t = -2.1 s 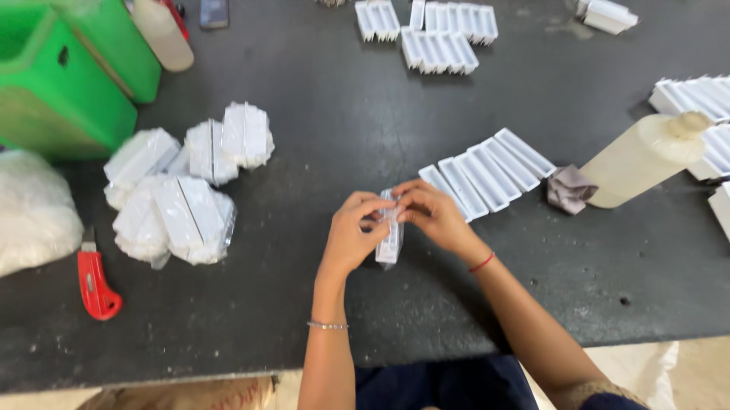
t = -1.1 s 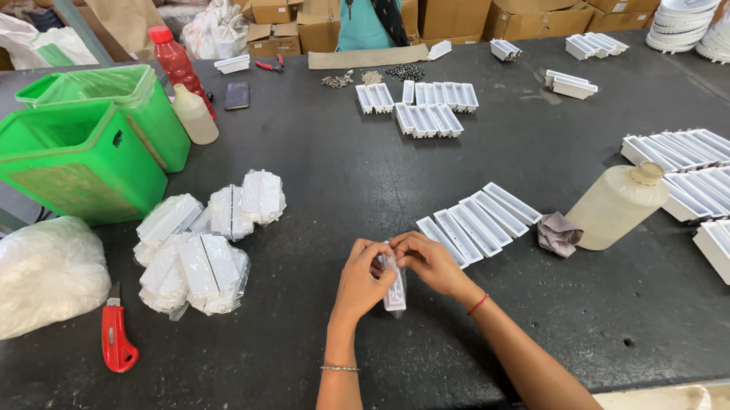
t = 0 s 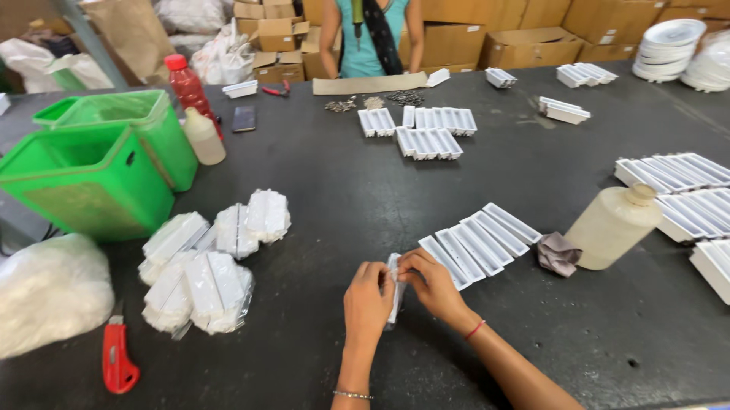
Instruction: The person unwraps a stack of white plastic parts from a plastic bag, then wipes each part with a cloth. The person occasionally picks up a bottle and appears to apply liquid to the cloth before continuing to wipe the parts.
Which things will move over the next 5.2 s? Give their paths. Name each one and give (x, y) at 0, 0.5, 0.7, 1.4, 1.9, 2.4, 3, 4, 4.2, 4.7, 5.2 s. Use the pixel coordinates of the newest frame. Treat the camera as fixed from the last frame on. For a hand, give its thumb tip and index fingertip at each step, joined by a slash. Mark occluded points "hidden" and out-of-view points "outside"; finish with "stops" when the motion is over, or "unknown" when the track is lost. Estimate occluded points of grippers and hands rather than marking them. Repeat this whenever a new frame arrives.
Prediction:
clear plastic bag: (395, 292) (386, 282) (390, 289) (386, 293) (387, 296) (395, 302) (396, 302) (405, 305) (400, 305) (397, 273) (398, 276)
white rectangular plastic part: (395, 290) (386, 285) (390, 290) (385, 291) (388, 295) (397, 304) (394, 306) (408, 310) (404, 311) (394, 282) (397, 284)
left hand: (389, 273)/(385, 272) (370, 269)/(366, 267) (380, 272)/(378, 267) (373, 262)/(372, 262) (369, 261)/(375, 271) (380, 269)/(379, 271) (380, 266)/(385, 272) (383, 265)/(383, 266) (371, 264)/(372, 267) (411, 285)/(401, 268) (395, 281)/(396, 270)
right hand: (402, 276)/(403, 271) (401, 281)/(403, 279) (405, 282)/(406, 276) (398, 287)/(402, 278) (406, 290)/(405, 285) (410, 279)/(410, 266) (409, 284)/(407, 278) (410, 280)/(413, 285) (408, 283)/(419, 293) (415, 271)/(411, 278) (416, 268)/(413, 275)

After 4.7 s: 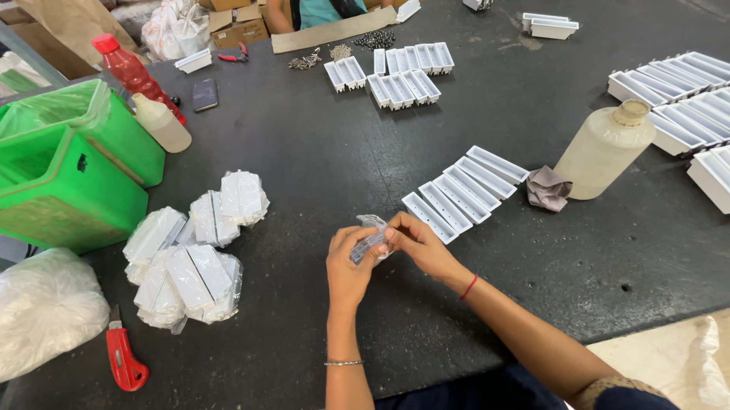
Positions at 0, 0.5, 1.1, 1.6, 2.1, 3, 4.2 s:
clear plastic bag: (371, 237) (373, 239) (377, 241) (362, 240) (357, 235) (337, 249) (343, 239)
white rectangular plastic part: (368, 246) (372, 247) (377, 248) (363, 247) (357, 243) (339, 257) (347, 255)
white rectangular plastic part: hidden hidden hidden (367, 257) (361, 254) (344, 266) hidden
left hand: (386, 247)/(374, 231) (370, 245)/(370, 233) (375, 247)/(368, 242) (325, 235)/(323, 236) (325, 231)/(325, 229) (315, 236)/(316, 234) (347, 250)/(330, 229)
right hand: (389, 232)/(387, 239) (390, 228)/(389, 235) (393, 221)/(395, 233) (400, 216)/(409, 226) (397, 207)/(402, 203) (362, 239)/(358, 238) (357, 245)/(347, 236)

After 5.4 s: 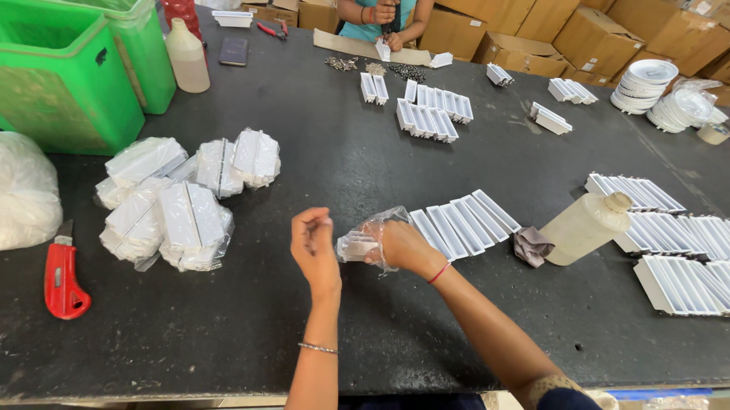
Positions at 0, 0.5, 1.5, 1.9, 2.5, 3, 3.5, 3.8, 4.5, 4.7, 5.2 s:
clear plastic bag: (374, 237) (388, 237) (388, 250) (374, 244) (335, 225) (363, 238) (380, 252) (398, 256) (383, 266) (392, 266) (360, 253)
white rectangular plastic part: (360, 243) (391, 235) (386, 254) (390, 248) (438, 229) (415, 248) (412, 242) stops
white rectangular plastic part: (358, 254) (372, 240) (365, 255) (353, 256) (320, 248) (341, 248) (362, 252) (375, 258) (372, 268) (377, 269) (385, 266)
left hand: (327, 221)/(324, 213) (351, 219)/(353, 219) (371, 227)/(368, 225) (349, 223)/(346, 221) (288, 225)/(303, 219) (311, 220)/(331, 211) (340, 219)/(354, 219) (367, 225)/(375, 227) (356, 232)/(358, 236) (362, 235)/(363, 238) (319, 228)/(318, 233)
right hand: (365, 258)/(360, 234) (383, 232)/(377, 221) (382, 244)/(384, 227) (399, 231)/(392, 229) (460, 235)/(472, 232) (418, 274)/(431, 269) (398, 263)/(393, 246) (379, 261)/(389, 234) (375, 271)/(384, 250) (383, 266)/(392, 247) (394, 265)/(400, 249)

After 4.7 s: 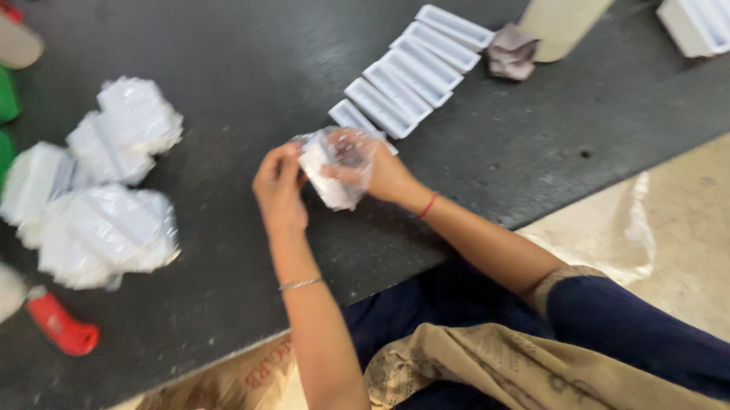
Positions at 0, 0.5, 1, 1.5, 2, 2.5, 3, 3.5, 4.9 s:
clear plastic bag: (339, 165) (300, 167) (253, 173) (283, 166) (285, 180) (408, 189) (707, 195) hidden hidden
white rectangular plastic part: (326, 174) (329, 169) (335, 149) (354, 135) stops
grey-mauve cloth: (512, 52) (512, 52) (512, 52) (512, 52) (512, 52) (512, 52) (512, 52) (512, 52) (521, 22)
left hand: (289, 148)/(295, 149) (245, 161)/(250, 164) (191, 193)/(206, 190) (207, 171)/(222, 172) (240, 164)/(240, 170) (352, 213)/(360, 206) (324, 180)/(321, 163) (265, 158)/(261, 153) (270, 135)/(264, 132)
right hand: (326, 172)/(330, 144) (334, 168)/(336, 143) (319, 146)/(314, 110) (307, 133)/(306, 81) (327, 179)/(310, 155) (420, 208)/(402, 184) outside (637, 204)/(642, 200) (521, 37)/(514, 32)

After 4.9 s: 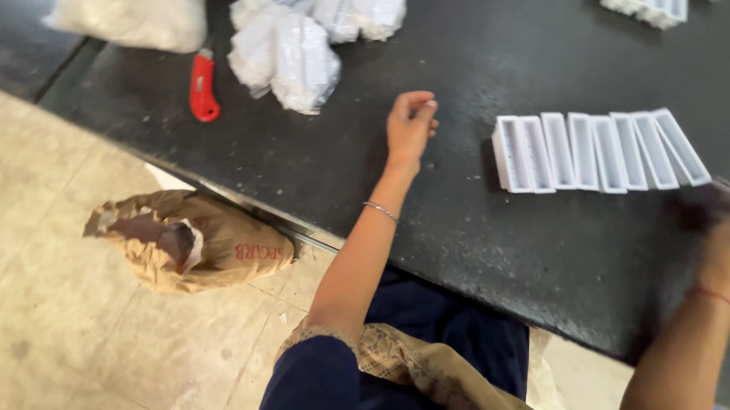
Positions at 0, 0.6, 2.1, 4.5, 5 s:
white rectangular plastic part: (512, 153) (512, 153) (489, 159) (408, 102) (437, 106)
grey-mauve cloth: (716, 199) (551, 116) (653, 143) outside outside
left hand: (434, 101)/(431, 95) (526, 105)/(557, 101) (497, 149)/(476, 153) (390, 72)/(428, 71) (429, 73)/(455, 83)
right hand: (705, 211)/(702, 202) (539, 153)/(539, 140) (668, 148)/(684, 123) outside unknown

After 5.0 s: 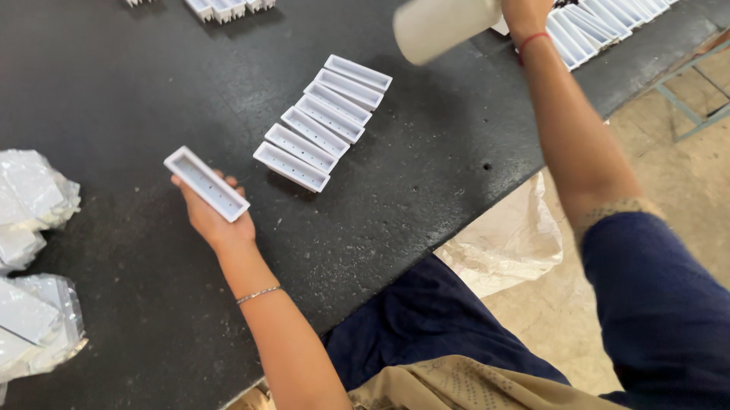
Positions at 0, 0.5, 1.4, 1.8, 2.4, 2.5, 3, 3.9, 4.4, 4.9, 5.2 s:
white rectangular plastic part: (206, 183) (241, 159) (287, 140) (275, 146) (283, 151) (273, 149) (261, 154) (294, 152) (254, 154) (246, 154) (272, 146)
grey-mauve cloth: (469, 23) outside (297, 85) (271, 147) (279, 109) (274, 137) (272, 160) (282, 105) (280, 192) (300, 132) (303, 106)
large translucent plastic bottle: (460, 24) (424, 27) stops
left hand: (164, 175)/(196, 157) (203, 147)/(223, 137) (263, 118)/(269, 103) (246, 127)/(250, 112) (258, 124)/(264, 111) (242, 126)/(247, 111) (227, 132)/(233, 117) (269, 120)/(274, 108) (216, 136)/(221, 121) (210, 140)/(216, 118) (239, 123)/(248, 108)

